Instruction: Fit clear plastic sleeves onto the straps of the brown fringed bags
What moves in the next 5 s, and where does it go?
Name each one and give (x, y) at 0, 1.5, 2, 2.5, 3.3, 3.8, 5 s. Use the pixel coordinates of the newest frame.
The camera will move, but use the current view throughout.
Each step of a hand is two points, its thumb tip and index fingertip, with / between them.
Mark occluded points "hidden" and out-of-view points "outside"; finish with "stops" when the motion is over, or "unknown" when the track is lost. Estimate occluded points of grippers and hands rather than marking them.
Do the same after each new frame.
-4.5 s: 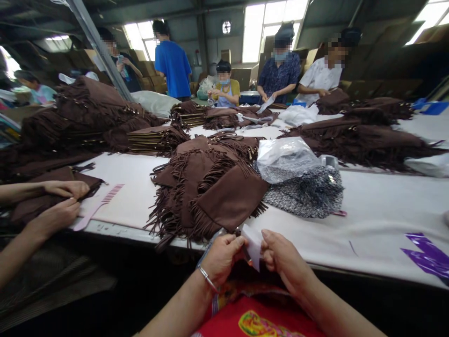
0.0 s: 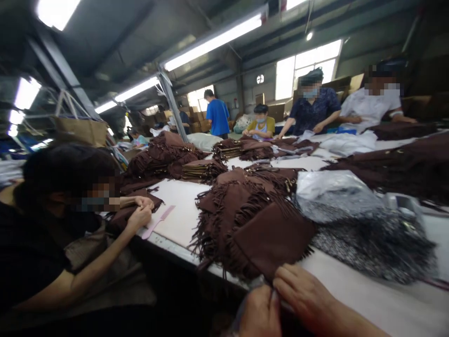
clear plastic sleeve: hidden hidden hidden (282, 291) (285, 300) (281, 303) (290, 302)
right hand: (278, 289)/(280, 296) outside/(446, 235) (426, 231)/(423, 237) (409, 276)/(414, 285) (292, 307)/(299, 324) (290, 311)/(282, 309) outside/(296, 302)

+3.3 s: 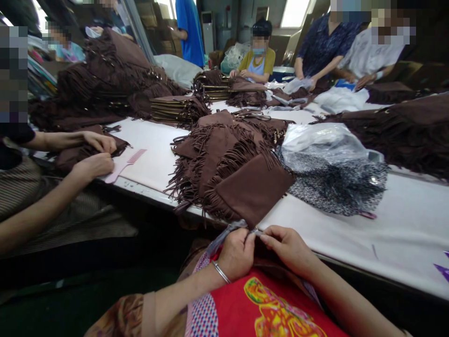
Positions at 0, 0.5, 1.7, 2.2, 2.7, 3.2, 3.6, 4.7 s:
brown fringed bag: (253, 187) (254, 188) (253, 189) (255, 188) (255, 188) (257, 194) (260, 194) (262, 203)
clear plastic sleeve: (257, 232) (254, 235) (261, 234) (264, 233) (266, 235) (263, 242) (265, 250) hidden
left hand: (253, 235)/(252, 247) (255, 236)/(257, 247) (265, 232)/(258, 245) unknown
right hand: (263, 237)/(266, 247) (261, 240)/(253, 238) (262, 271)/(265, 233) (265, 265)/(264, 233) (276, 268)/(271, 239) (273, 244)/(264, 243) (268, 246)/(270, 261) (272, 250)/(274, 261)

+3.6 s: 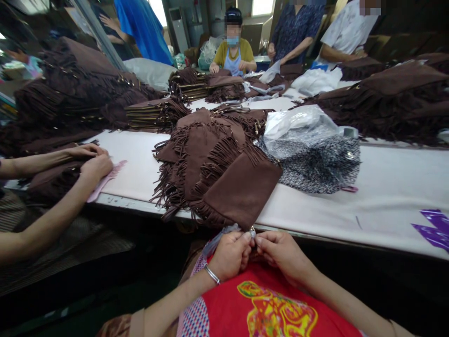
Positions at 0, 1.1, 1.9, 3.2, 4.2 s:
brown fringed bag: (242, 188) (245, 197) (245, 194) (249, 194) (250, 192)
clear plastic sleeve: (253, 242) hidden (256, 265) (263, 266) (272, 271)
left hand: (252, 232)/(250, 245) (257, 242)/(254, 260) (253, 240)/(251, 248) (257, 251)/(257, 257) (255, 254)/(271, 241)
right hand: (255, 238)/(259, 252) (258, 241)/(263, 250) (257, 242)/(266, 252) (260, 247)/(261, 257) (269, 243)/(263, 252)

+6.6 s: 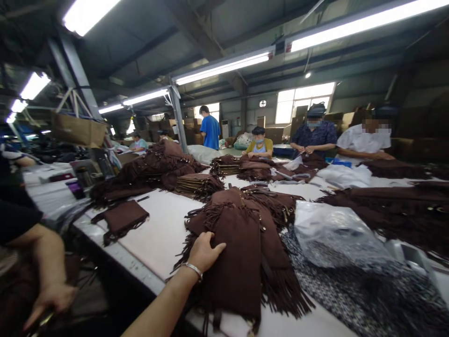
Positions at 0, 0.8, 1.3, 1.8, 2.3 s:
brown fringed bag: (233, 257) (238, 279) (259, 305) (259, 253) (260, 246)
left hand: (222, 243)/(215, 236) (224, 241)/(233, 215) (250, 270)/(268, 244) (255, 225)/(264, 214) (251, 206)/(245, 211)

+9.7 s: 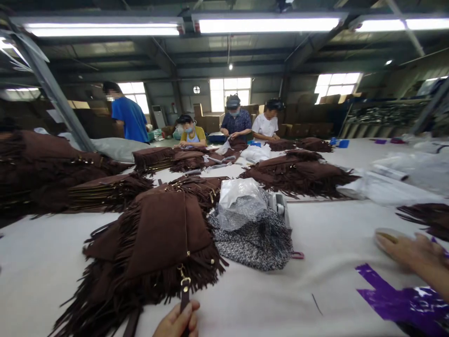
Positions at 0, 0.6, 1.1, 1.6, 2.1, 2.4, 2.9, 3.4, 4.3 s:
brown fringed bag: hidden (162, 235) (159, 239) (154, 241) (157, 243) (156, 245) (157, 243) (145, 252) (155, 246)

